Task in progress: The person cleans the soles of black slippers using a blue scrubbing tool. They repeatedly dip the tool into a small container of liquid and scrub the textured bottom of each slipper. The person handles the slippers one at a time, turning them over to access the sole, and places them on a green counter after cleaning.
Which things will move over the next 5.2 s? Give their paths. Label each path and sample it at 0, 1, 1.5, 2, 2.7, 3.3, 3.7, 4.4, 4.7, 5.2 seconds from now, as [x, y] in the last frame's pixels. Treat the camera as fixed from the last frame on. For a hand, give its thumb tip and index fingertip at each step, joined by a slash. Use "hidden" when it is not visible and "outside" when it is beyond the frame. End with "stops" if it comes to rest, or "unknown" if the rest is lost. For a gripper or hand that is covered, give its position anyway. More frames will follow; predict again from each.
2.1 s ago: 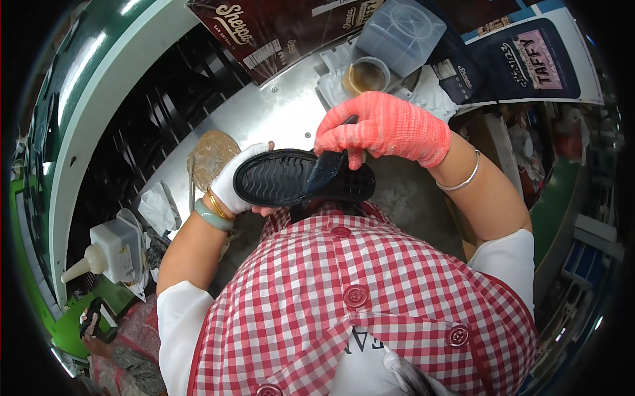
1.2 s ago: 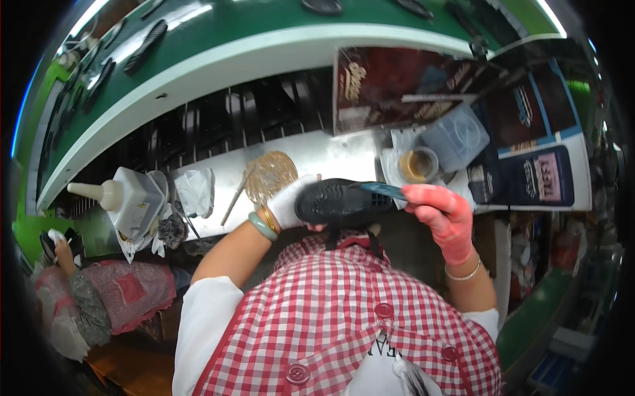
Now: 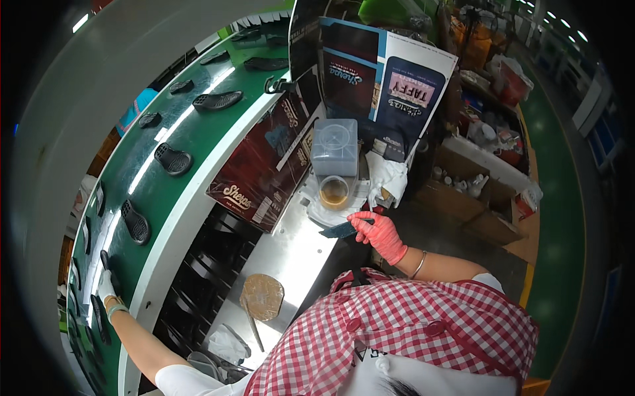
blue scrubbing tool: [342, 230] [344, 190] [335, 207] [305, 238] [307, 269] [299, 277] [320, 264] [310, 247] [308, 255] [298, 267]
black slipper sole: [106, 265] [293, 251] [291, 249] [287, 249] [293, 253] [327, 274] [326, 275] [291, 243] [294, 246] [315, 268]
left hand: [108, 267]/[111, 276] [286, 269]/[296, 257] [273, 268]/[289, 252] [261, 271]/[285, 245] [264, 265]/[293, 242] [285, 254]/[322, 252] [282, 252]/[328, 262] [263, 254]/[287, 234] [262, 254]/[292, 238] [277, 249]/[314, 245]
right hand: [358, 220]/[352, 219] [349, 181]/[348, 181] [346, 189]/[342, 193] [310, 218]/[307, 223] [308, 254]/[305, 257] [289, 265]/[293, 266] [315, 247]/[319, 252] [312, 222]/[309, 231] [306, 230]/[305, 239] [287, 252]/[292, 256]

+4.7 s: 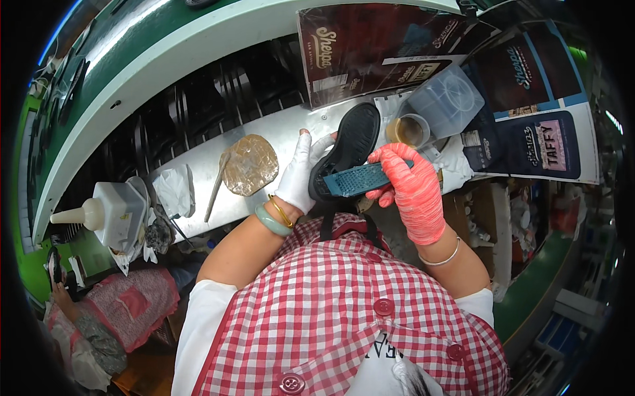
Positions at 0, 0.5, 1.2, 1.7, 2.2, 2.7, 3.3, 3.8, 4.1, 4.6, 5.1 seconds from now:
blue scrubbing tool: [361, 179] [346, 187] [421, 151] [418, 139] [395, 154] [379, 166] [413, 137] [388, 166] [377, 186] [360, 196] [340, 198]
black slipper sole: [346, 151] [348, 190] [318, 147] [296, 176] [327, 139] [336, 139] [341, 147] [339, 145] [341, 146] [353, 179] [345, 206]
left hand: [301, 128]/[341, 137] [322, 136]/[360, 165] [297, 159]/[311, 142] [275, 180]/[300, 178] [299, 147]/[336, 146] [317, 162]/[350, 147] [331, 183]/[364, 164] [322, 167]/[354, 157] [310, 154]/[351, 153] [321, 159]/[356, 173] [324, 176]/[343, 201]
right hand: [388, 152]/[373, 159] [353, 160]/[348, 167] [457, 137]/[441, 139] [432, 138]/[428, 135] [430, 145]/[415, 143] [413, 161]/[398, 152] [445, 137]/[432, 126] [420, 156]/[402, 153] [405, 171]/[391, 172] [380, 177]/[367, 181] [352, 174]/[344, 184]

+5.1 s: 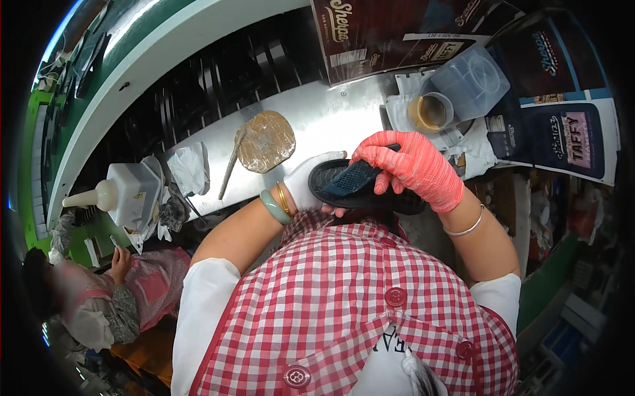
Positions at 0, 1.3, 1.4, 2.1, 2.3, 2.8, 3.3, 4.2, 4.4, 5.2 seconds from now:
blue scrubbing tool: [355, 176] [356, 164] [352, 163] [477, 107] [452, 90] [454, 115] [456, 131] [441, 125] [409, 125] [363, 151]
black slipper sole: [363, 186] [364, 181] [363, 179] [194, 74] outside outside stops
black slipper sole: [86, 65] [86, 65] [86, 65] [86, 65] [86, 65] [105, 52] [100, 88] [332, 138] [331, 133] [332, 119]
left hand: [340, 153]/[360, 180] [346, 140]/[360, 173] [346, 138]/[360, 171] [132, 96]/[189, 64] [121, 31]/[159, 18] [97, 73]/[84, 82] [138, 113]/[120, 86] [309, 143]/[331, 137] [293, 132]/[328, 129] [281, 122]/[332, 110]
right hand: [368, 151]/[360, 161] [395, 184]/[385, 166] [386, 192]/[378, 171] [519, 147]/[505, 120] [501, 124]/[486, 99] [477, 138]/[475, 128] [473, 132]/[469, 130] [460, 123]/[454, 122] [440, 116]/[429, 116] [388, 135]/[376, 133]

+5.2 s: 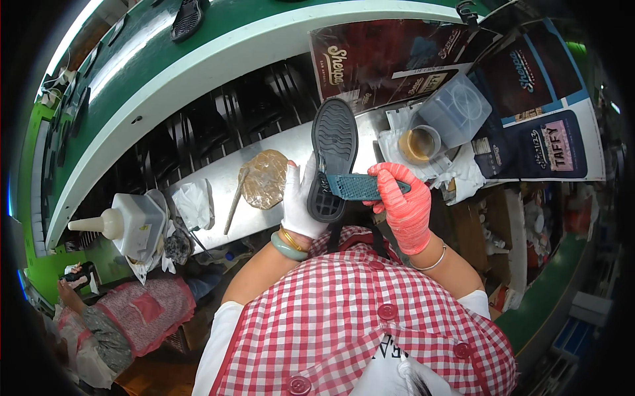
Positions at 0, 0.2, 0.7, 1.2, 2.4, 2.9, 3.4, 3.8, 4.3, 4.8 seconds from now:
blue scrubbing tool: [361, 187] [357, 198] [353, 206] [340, 204] [436, 152] [430, 157] [381, 174] [385, 167] [402, 136] [376, 177]
black slipper sole: [332, 159] [333, 158] [347, 182] [343, 210] [318, 181] [330, 178] [361, 152] [368, 163] [376, 170] [362, 158]
left hand: [287, 162]/[332, 150] [290, 160]/[336, 146] [308, 156]/[356, 164] [324, 156]/[365, 189] [286, 181]/[309, 175] [302, 180]/[330, 181] [318, 161]/[355, 156] [325, 178]/[358, 164] [328, 190]/[362, 174] [319, 170]/[352, 162]
right hand: [383, 172]/[372, 171] [378, 184]/[368, 182] [369, 189]/[362, 187] [343, 181]/[342, 188] [452, 145]/[448, 145] [450, 151]/[442, 152] [411, 163]/[396, 158] [413, 161]/[401, 155] [428, 132]/[415, 129] [402, 164]/[389, 164]

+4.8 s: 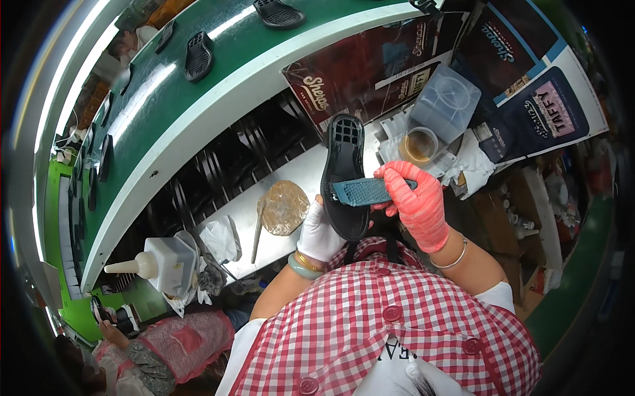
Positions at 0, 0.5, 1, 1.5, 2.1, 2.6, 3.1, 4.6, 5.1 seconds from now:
blue scrubbing tool: [366, 191] [374, 180] [365, 205] [344, 216] [328, 219] [339, 221] [361, 218] [355, 163] [351, 184]
black slipper sole: [345, 177] [348, 176] [350, 176] [363, 201] [355, 225] [355, 229] [351, 228] [355, 174] [352, 172]
left hand: [317, 194]/[349, 180] [316, 189]/[354, 179] [310, 186]/[351, 179] [322, 188]/[356, 193] [333, 207]/[349, 215] [328, 202]/[345, 224] [325, 199]/[337, 230] [331, 196]/[342, 174] [327, 193]/[335, 171]
right hand: [387, 173]/[377, 176] [400, 164]/[388, 164] [383, 184]/[373, 188] [357, 189]/[352, 198] [330, 194]/[329, 205] [338, 197]/[339, 208] [362, 196]/[362, 206] [371, 173]/[366, 160] [365, 193]/[360, 179]

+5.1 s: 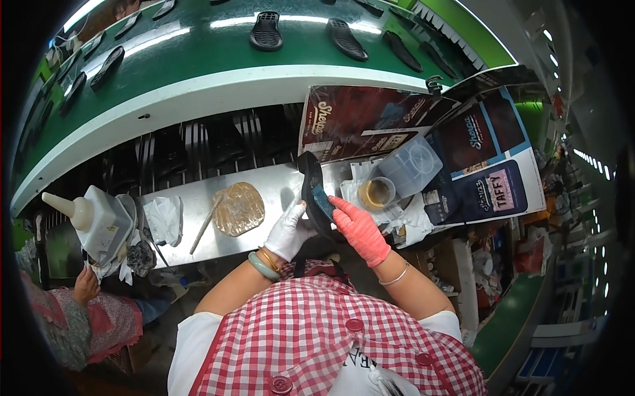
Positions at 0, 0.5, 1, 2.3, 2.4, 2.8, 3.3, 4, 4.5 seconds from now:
blue scrubbing tool: [323, 203] [346, 193] [356, 188] [399, 209] [398, 206] [388, 197] [385, 199] [343, 206] [331, 226]
black slipper sole: [316, 196] [286, 191] [207, 45] stops
black slipper sole: [107, 66] [107, 66] [107, 66] [137, 79] [216, 140] [290, 226] [310, 212] [311, 202] [306, 197]
left hand: [302, 204]/[310, 188] [263, 199]/[283, 189] [197, 88]/[231, 91] [134, 130]/[122, 103] [214, 200]/[196, 153] [280, 244]/[280, 233] [293, 215]/[303, 209] [270, 197]/[306, 194] [265, 195]/[300, 186]
right hand: [336, 213]/[330, 201] [364, 200]/[350, 186] [368, 207]/[361, 196] [412, 212]/[408, 208] [409, 206]/[406, 203] [398, 196]/[395, 194] [397, 196]/[393, 194] [366, 195]/[354, 195] [350, 215]/[341, 213]

